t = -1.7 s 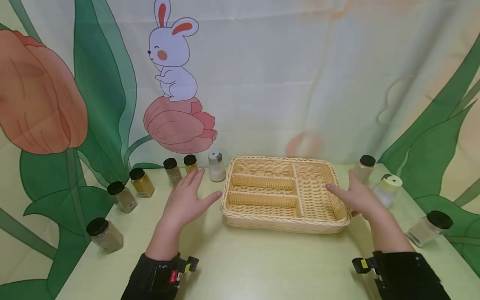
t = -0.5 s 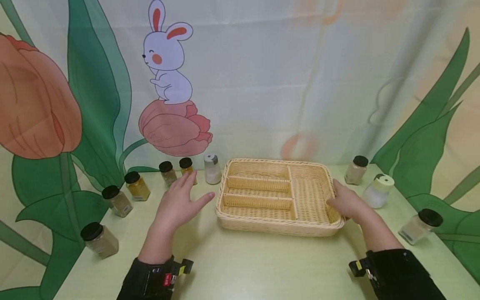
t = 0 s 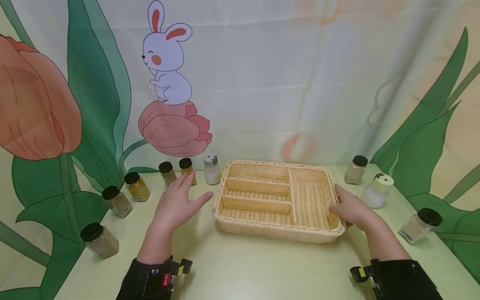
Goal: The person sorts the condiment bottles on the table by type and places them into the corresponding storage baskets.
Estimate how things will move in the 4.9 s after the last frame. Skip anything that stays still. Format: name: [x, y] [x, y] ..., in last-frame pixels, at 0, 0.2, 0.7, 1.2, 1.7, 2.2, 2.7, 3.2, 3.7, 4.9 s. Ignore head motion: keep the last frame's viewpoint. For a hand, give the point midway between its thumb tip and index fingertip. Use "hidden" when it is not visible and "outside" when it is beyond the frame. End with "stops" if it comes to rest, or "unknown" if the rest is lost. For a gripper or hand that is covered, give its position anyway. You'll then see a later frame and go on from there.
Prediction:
wicker divided basket: [279, 201] [279, 201] [277, 202] [268, 206] [259, 207] [258, 206] [261, 209] stops
right hand: [328, 193] [327, 194] [324, 196] [315, 196] [308, 196] [306, 195] [309, 197] [310, 201] stops

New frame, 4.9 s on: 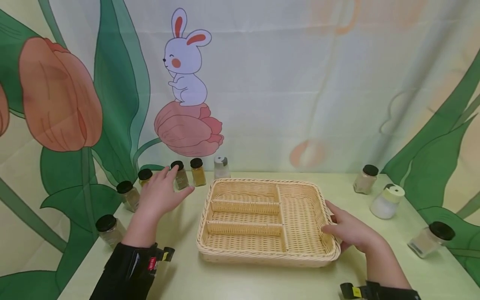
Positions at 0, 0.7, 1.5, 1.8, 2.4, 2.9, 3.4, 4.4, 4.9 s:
left hand: [186, 175] [198, 168] [205, 160] [207, 162] [206, 162] [205, 166] [203, 163] [200, 167] [201, 161]

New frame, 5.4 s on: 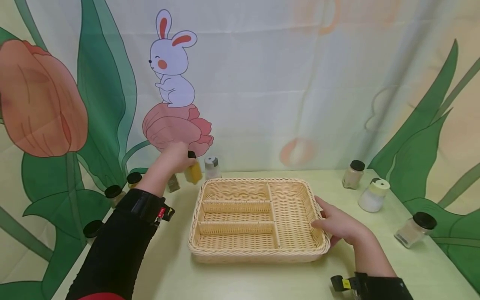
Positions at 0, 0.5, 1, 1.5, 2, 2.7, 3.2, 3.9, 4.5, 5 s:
slim yellow spice jar with black lid: [193, 167] [204, 169] [221, 170] [228, 172] [233, 174] [240, 181] [243, 183] [245, 184] [249, 190] [249, 189]
left hand: [195, 160] [207, 161] [223, 161] [232, 166] [236, 169] [243, 175] [248, 175] [250, 174] [254, 183] [253, 185]

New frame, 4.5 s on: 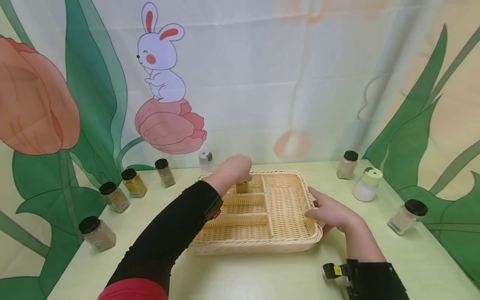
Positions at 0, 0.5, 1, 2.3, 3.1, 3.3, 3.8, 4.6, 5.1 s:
slim yellow spice jar with black lid: [242, 183] [243, 183] [245, 180] [253, 181] stops
left hand: [247, 177] [246, 179] [247, 175] [256, 173] [223, 151] [207, 151] [178, 150] [145, 163] [142, 171]

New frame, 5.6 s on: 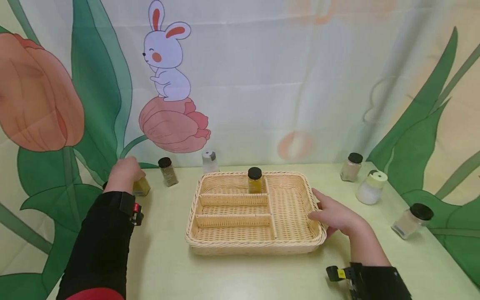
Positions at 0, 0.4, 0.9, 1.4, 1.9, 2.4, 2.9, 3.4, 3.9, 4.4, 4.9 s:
yellow spice jar with black lid: [140, 184] [142, 184] [141, 184] [142, 176] [152, 168] [156, 165] [168, 164] [185, 159] [204, 158] [218, 159] [231, 163]
left hand: [143, 171] [143, 174] [143, 173] [145, 165] [157, 156] [162, 154] [173, 153] [190, 150] [207, 148] [222, 149] [234, 153]

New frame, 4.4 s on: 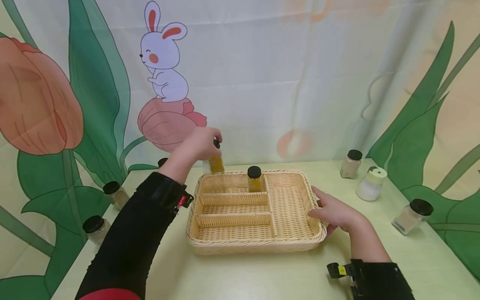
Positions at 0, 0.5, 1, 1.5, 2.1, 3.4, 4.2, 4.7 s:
yellow spice jar with black lid: [216, 158] [228, 162] [235, 168] [237, 173] [240, 179] stops
left hand: [220, 148] [232, 153] [238, 157] [241, 164] [244, 169] [244, 176] [244, 176] [240, 171]

